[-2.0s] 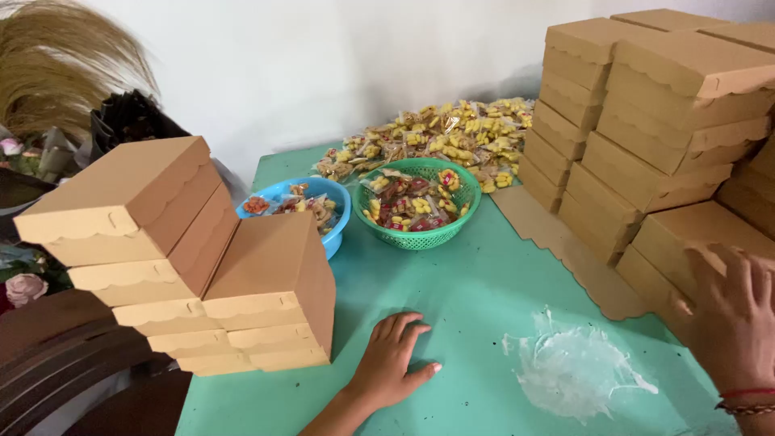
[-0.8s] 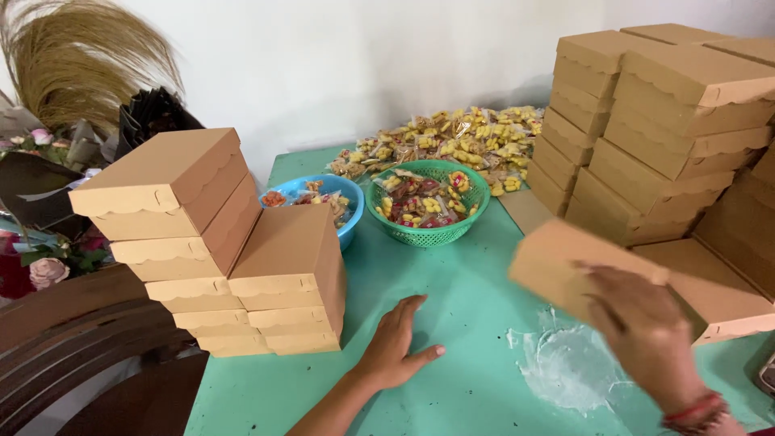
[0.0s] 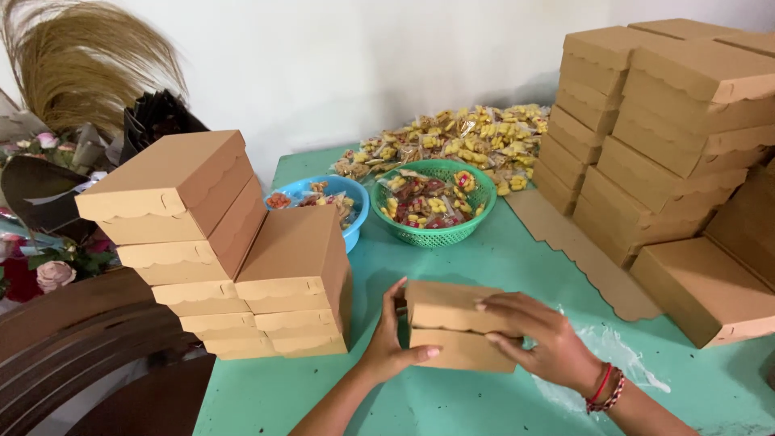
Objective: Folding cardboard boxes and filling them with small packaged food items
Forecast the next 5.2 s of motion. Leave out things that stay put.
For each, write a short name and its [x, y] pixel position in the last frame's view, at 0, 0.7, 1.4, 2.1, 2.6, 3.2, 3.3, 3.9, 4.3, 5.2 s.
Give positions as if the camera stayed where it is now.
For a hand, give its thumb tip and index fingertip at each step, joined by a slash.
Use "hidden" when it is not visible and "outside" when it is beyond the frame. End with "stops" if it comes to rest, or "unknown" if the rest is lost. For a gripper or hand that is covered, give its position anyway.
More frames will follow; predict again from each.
small brown cardboard box with scalloped lid: [460, 325] [481, 338] [470, 322] [465, 333] [460, 327] stops
left hand: [434, 348]/[406, 279] [448, 393]/[424, 294] [453, 375]/[408, 283] [440, 400]/[418, 319] [439, 389]/[419, 312] [437, 380]/[421, 301] [437, 381]/[421, 303] [443, 379]/[425, 314] stops
right hand: [488, 338]/[481, 311] [520, 254]/[517, 257] [513, 248]/[509, 243] [424, 333]/[430, 341] [435, 325]/[445, 339] [418, 330]/[425, 341] [421, 324]/[416, 335] [421, 332]/[416, 332] [433, 325]/[437, 336] [424, 322]/[427, 332]

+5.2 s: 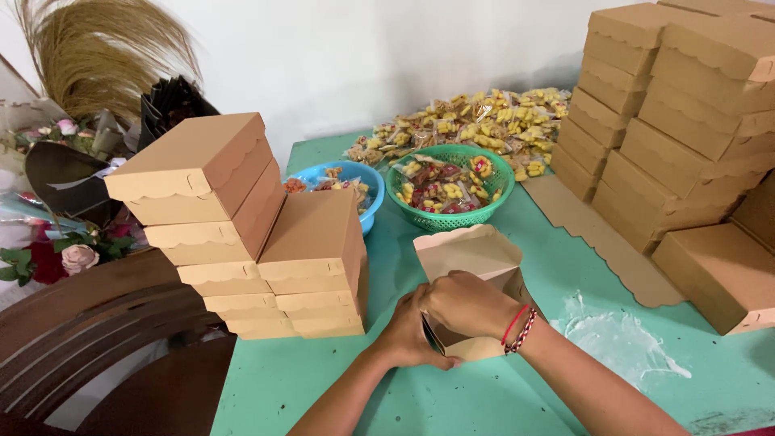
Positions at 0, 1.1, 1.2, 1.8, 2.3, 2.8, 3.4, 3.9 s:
small brown cardboard box with scalloped lid: [475, 308] [475, 301] [473, 299] [472, 291] [469, 287] [474, 284] [477, 280] [475, 286]
left hand: [457, 365]/[442, 297] [453, 362]/[437, 284] [452, 360]/[434, 287] [453, 349]/[426, 277] [436, 300]/[432, 285] [453, 335]/[423, 279] [454, 329]/[433, 270] [434, 309]/[435, 287]
right hand: [439, 307]/[442, 317] [436, 314]/[438, 314] [432, 305]/[441, 314] [498, 196]/[492, 201] [474, 188]/[460, 191] [465, 198]/[453, 182] [444, 197]/[420, 188] [432, 196]/[429, 192]

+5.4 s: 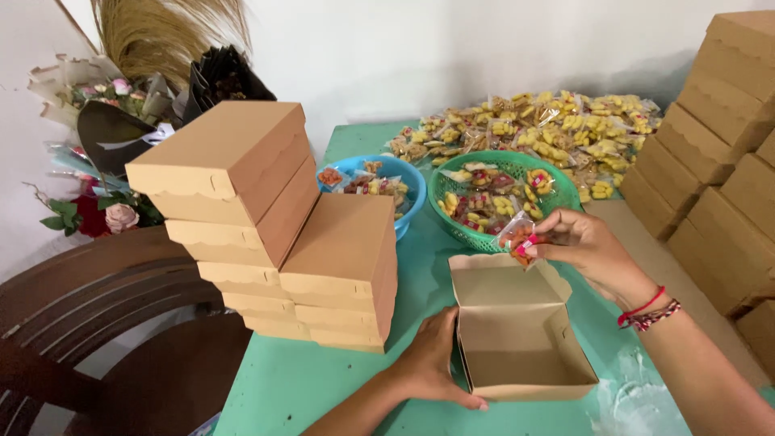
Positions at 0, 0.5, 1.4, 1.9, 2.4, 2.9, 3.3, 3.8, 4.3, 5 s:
clear packet of reddish-brown snack: [521, 242] [521, 306] [486, 358] [484, 359] [480, 345] stops
left hand: [483, 409]/[471, 308] [485, 412]/[468, 310] [484, 416]/[464, 306] [486, 416]/[463, 305] [485, 415]/[464, 305] [486, 415]/[465, 304] [485, 414]/[468, 304] [485, 413]/[460, 302] [484, 399]/[454, 302] [485, 407]/[463, 303]
right hand: [530, 251]/[538, 241] [516, 319]/[507, 297] [499, 371]/[492, 341] [491, 371]/[476, 343] [491, 354]/[491, 351] [483, 353]/[482, 342] [485, 352]/[476, 335] [541, 214]/[541, 206] [549, 188]/[558, 183] [573, 159]/[567, 160]

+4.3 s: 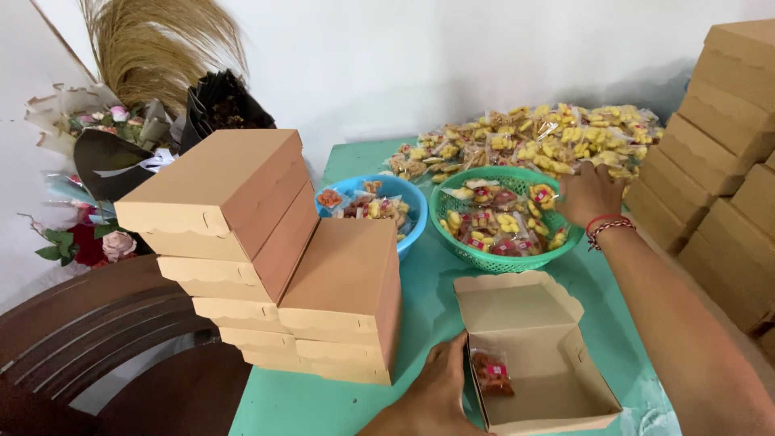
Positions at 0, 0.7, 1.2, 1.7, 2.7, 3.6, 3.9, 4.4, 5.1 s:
clear packet with golden ring-shaped snack: [542, 196] [554, 188] [548, 309] [532, 379] [534, 381] [525, 379] [522, 375] [525, 379] [529, 380]
left hand: [505, 435]/[465, 327] outside/[475, 326] outside/[477, 328] outside/[474, 331] outside/[474, 334] outside/[471, 332] outside/[475, 331] stops
right hand: [555, 202]/[564, 197] [579, 174]/[573, 174] [551, 294]/[543, 315] [527, 372]/[517, 363] [549, 406]/[533, 378] [539, 401]/[515, 369] [532, 396]/[512, 368] [529, 400]/[529, 376] [461, 208]/[478, 220]

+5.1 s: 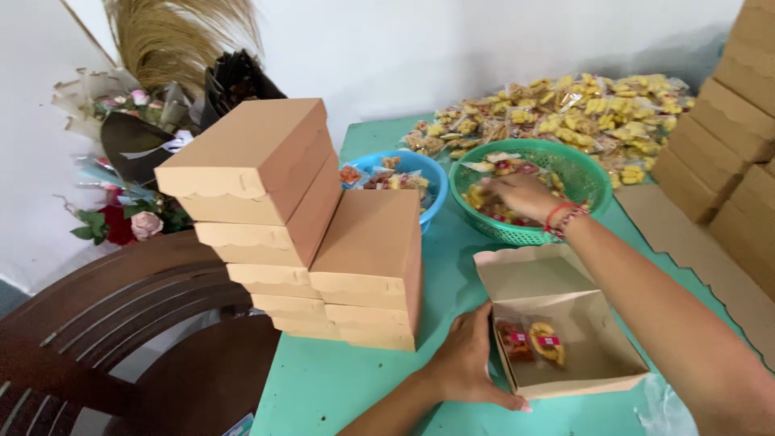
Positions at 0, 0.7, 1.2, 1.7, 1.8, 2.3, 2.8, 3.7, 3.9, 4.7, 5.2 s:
small brown cardboard box with scalloped lid: [559, 335] [558, 333] [560, 335] [555, 336] [554, 336] [552, 334] [551, 334] [560, 338] [559, 345] [560, 356] [545, 324]
clear packet of yellow snack with red label: [477, 195] [576, 284] [589, 308] [585, 327] [584, 330] [580, 345] [581, 341] [609, 360] stops
left hand: [525, 409]/[499, 296] [528, 407]/[495, 297] [529, 409]/[500, 300] [529, 411]/[495, 301] [530, 411]/[500, 302] [529, 410]/[494, 299] [528, 409]/[495, 300] [523, 409]/[493, 301] [517, 416]/[497, 307] [486, 314]/[486, 326] [476, 303]/[480, 290]
right hand: [481, 180]/[498, 192] [587, 299]/[600, 307] [592, 319]/[591, 307] [576, 328]/[565, 320] [578, 330]/[562, 321] [575, 353]/[548, 326] [584, 334]/[536, 313] [560, 330]/[578, 323] [605, 288]/[630, 296] [624, 298]/[611, 284] [615, 297]/[614, 296]

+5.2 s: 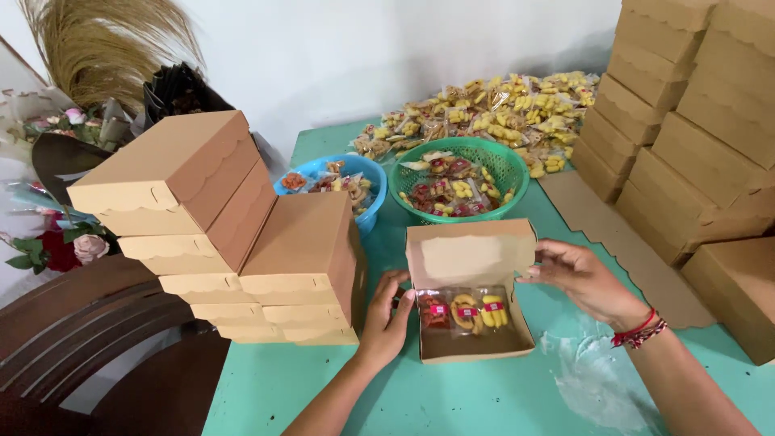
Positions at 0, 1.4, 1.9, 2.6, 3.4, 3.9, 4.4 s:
left hand: [409, 290]/[415, 279] [420, 304]/[413, 265] [426, 317]/[414, 265] [434, 333]/[417, 267] [429, 322]/[415, 267] stops
right hand: [529, 272]/[529, 271] [514, 284]/[501, 255] [517, 326]/[498, 249] [527, 314]/[501, 250] stops

